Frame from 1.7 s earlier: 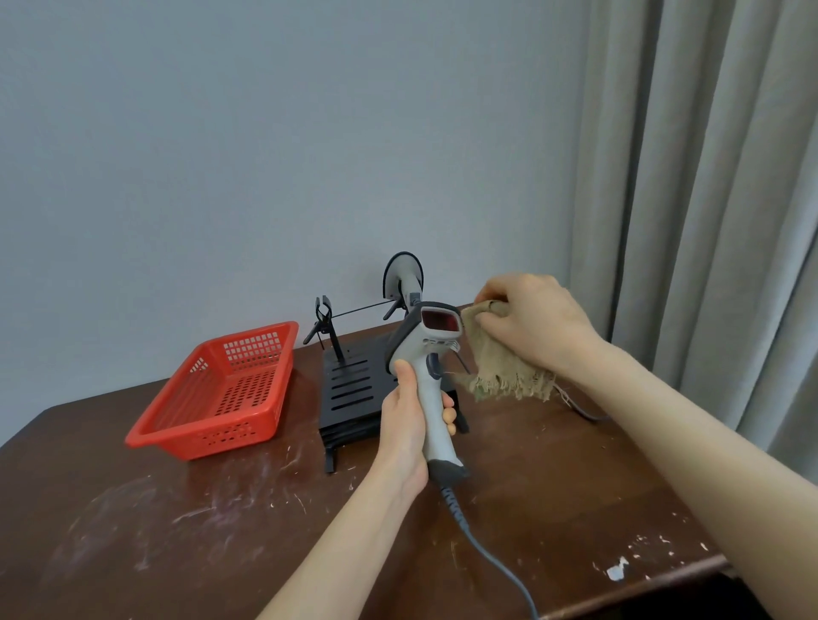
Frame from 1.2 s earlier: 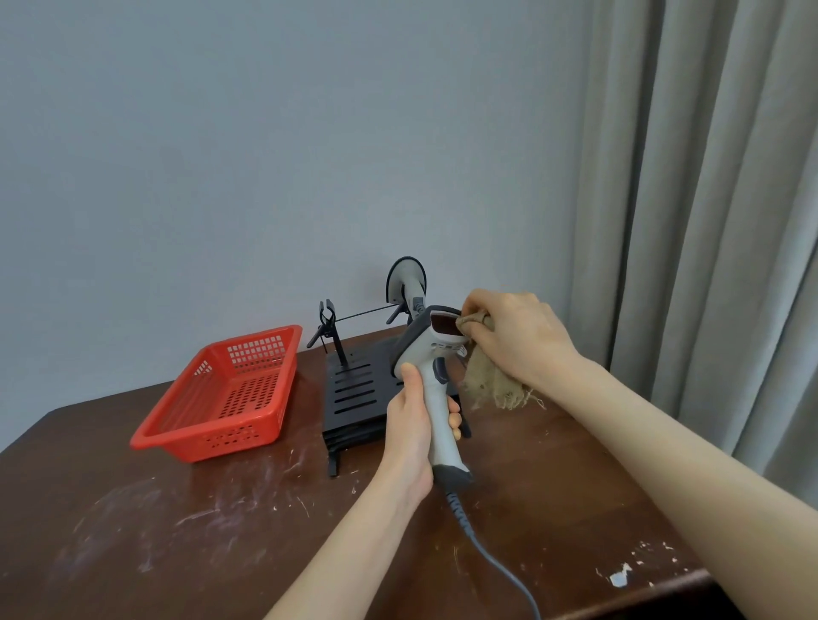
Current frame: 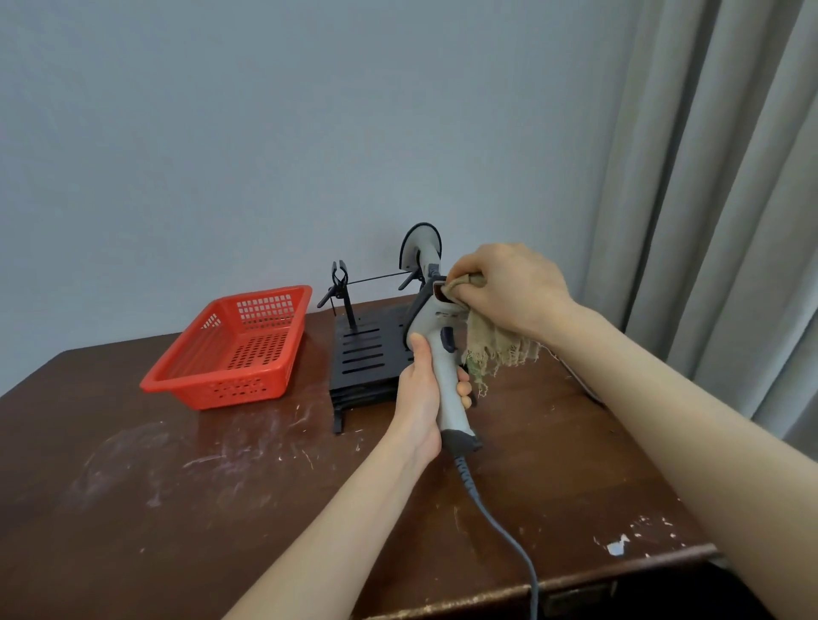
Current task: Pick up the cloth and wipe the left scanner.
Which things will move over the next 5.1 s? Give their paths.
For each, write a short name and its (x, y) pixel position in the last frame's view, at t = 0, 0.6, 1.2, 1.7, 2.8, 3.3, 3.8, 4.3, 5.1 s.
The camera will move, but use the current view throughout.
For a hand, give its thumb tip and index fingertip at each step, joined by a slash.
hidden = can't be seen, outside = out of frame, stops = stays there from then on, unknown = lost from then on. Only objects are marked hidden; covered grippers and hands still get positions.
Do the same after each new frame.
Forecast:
gray corded barcode scanner: (441, 345) (438, 341) (431, 344) (430, 343) (425, 345) (428, 346) (427, 352) stops
frayed beige cloth: (495, 336) (496, 332) (511, 333) (485, 345) (499, 338) (481, 335) (530, 343) (480, 345) (481, 340)
left hand: (422, 329)/(463, 361) (420, 325)/(462, 356) (414, 329)/(454, 362) (409, 326)/(455, 359) (406, 326)/(441, 357) (408, 328)/(442, 357) (408, 331)/(439, 361) (401, 327)/(436, 356) (399, 336)/(434, 357)
right hand: (450, 273)/(442, 276) (459, 272)/(445, 276) (459, 287)/(442, 286) (448, 278)/(440, 279) (456, 274)/(445, 275) (447, 278)/(442, 278) (491, 282)/(481, 279) (457, 273)/(450, 273) (432, 293)/(427, 293)

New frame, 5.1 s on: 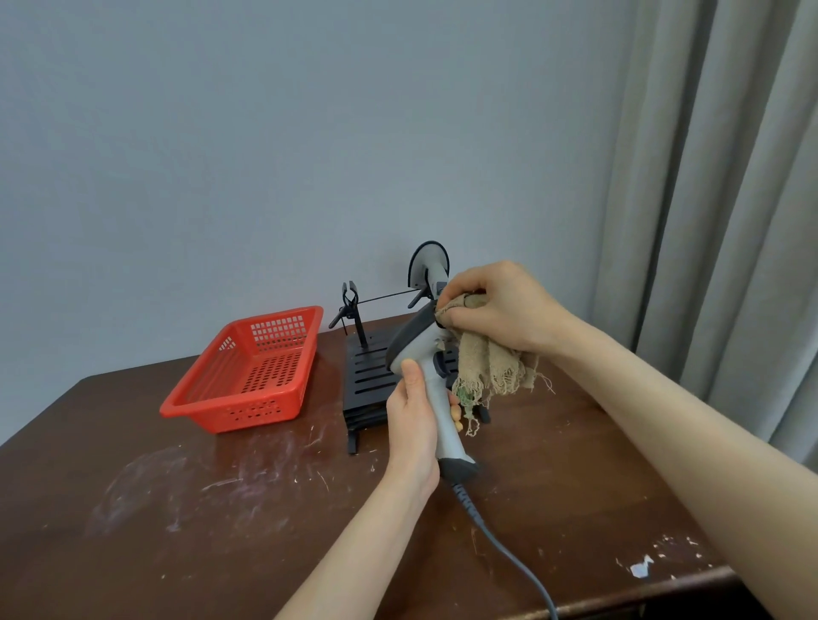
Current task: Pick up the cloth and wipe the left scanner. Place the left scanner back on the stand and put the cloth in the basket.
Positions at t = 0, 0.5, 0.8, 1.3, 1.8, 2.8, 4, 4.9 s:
gray corded barcode scanner: (432, 371) (434, 374) (430, 367) (429, 371) (429, 375) (434, 371) (422, 364) (370, 301)
frayed beige cloth: (489, 358) (516, 367) (498, 362) (497, 361) (508, 369) (492, 362) (494, 369) (477, 437)
left hand: (408, 356)/(444, 375) (413, 357)/(442, 383) (411, 351)/(445, 382) (408, 354)/(442, 380) (408, 358)/(445, 386) (414, 351)/(455, 379) (398, 351)/(441, 380) (371, 312)/(373, 305)
right hand: (440, 313)/(434, 313) (478, 304)/(470, 304) (465, 300)/(459, 296) (452, 314)/(440, 316) (468, 309)/(453, 313) (447, 311)/(441, 312) (464, 306)/(456, 305) (395, 315)/(394, 306)

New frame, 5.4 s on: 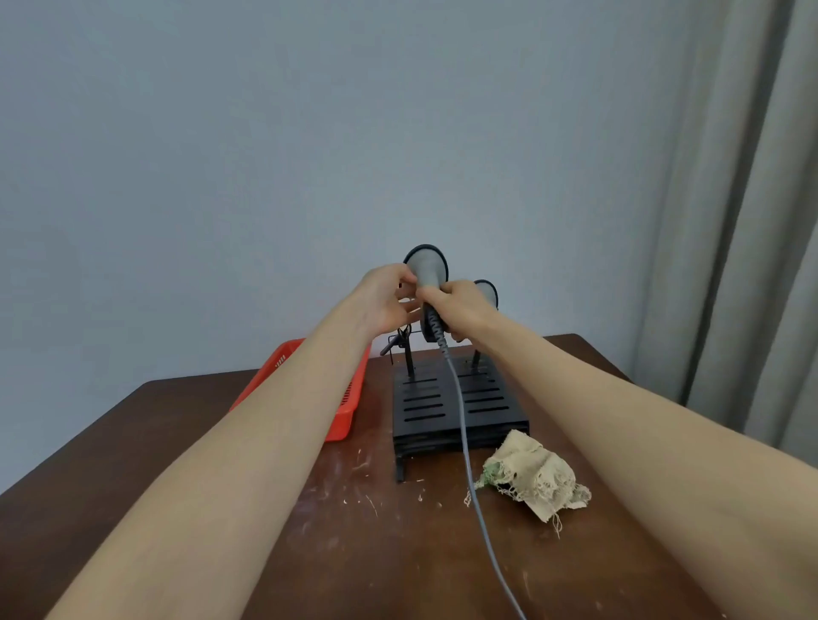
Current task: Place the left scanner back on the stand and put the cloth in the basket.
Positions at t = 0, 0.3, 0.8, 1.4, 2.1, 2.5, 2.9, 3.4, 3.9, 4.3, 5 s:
gray corded barcode scanner: (428, 279) (420, 287) (402, 285) (402, 293) (400, 313) (402, 313) (405, 313) (403, 313) (402, 314) (405, 318) (410, 325)
left hand: (409, 291)/(414, 283) (399, 332)/(374, 315) (424, 359)/(385, 341) (415, 355)/(399, 359) (406, 364)/(401, 362) (404, 364)/(400, 362) (410, 361)/(402, 359) (394, 345)/(394, 322) (387, 323)/(391, 304) (425, 302)/(429, 276) (506, 431)/(503, 433)
right hand: (418, 294)/(428, 313) (414, 300)/(424, 311) (397, 295)/(406, 313) (402, 301)/(410, 317) (398, 322)/(403, 303) (401, 322)/(408, 302) (402, 320)/(410, 302) (398, 316)/(403, 320) (412, 315)/(427, 316) (463, 308)/(472, 285) (520, 435)/(532, 428)

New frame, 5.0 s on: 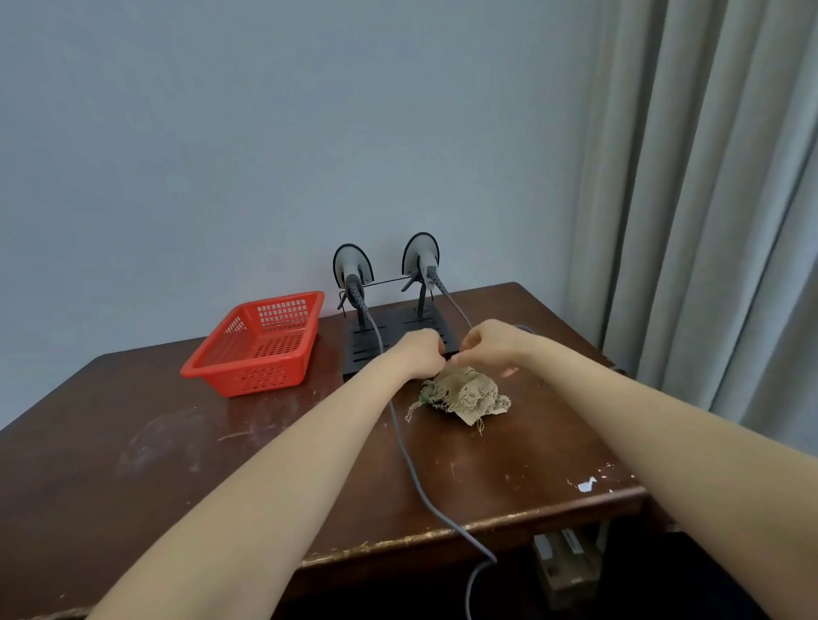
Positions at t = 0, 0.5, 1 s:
frayed beige cloth: (464, 394) (458, 382) (369, 275)
left hand: (442, 359)/(441, 362) (456, 384)/(444, 366) (358, 255)/(359, 259)
right hand: (452, 358)/(465, 354) (460, 387)/(461, 376) (388, 284)/(375, 266)

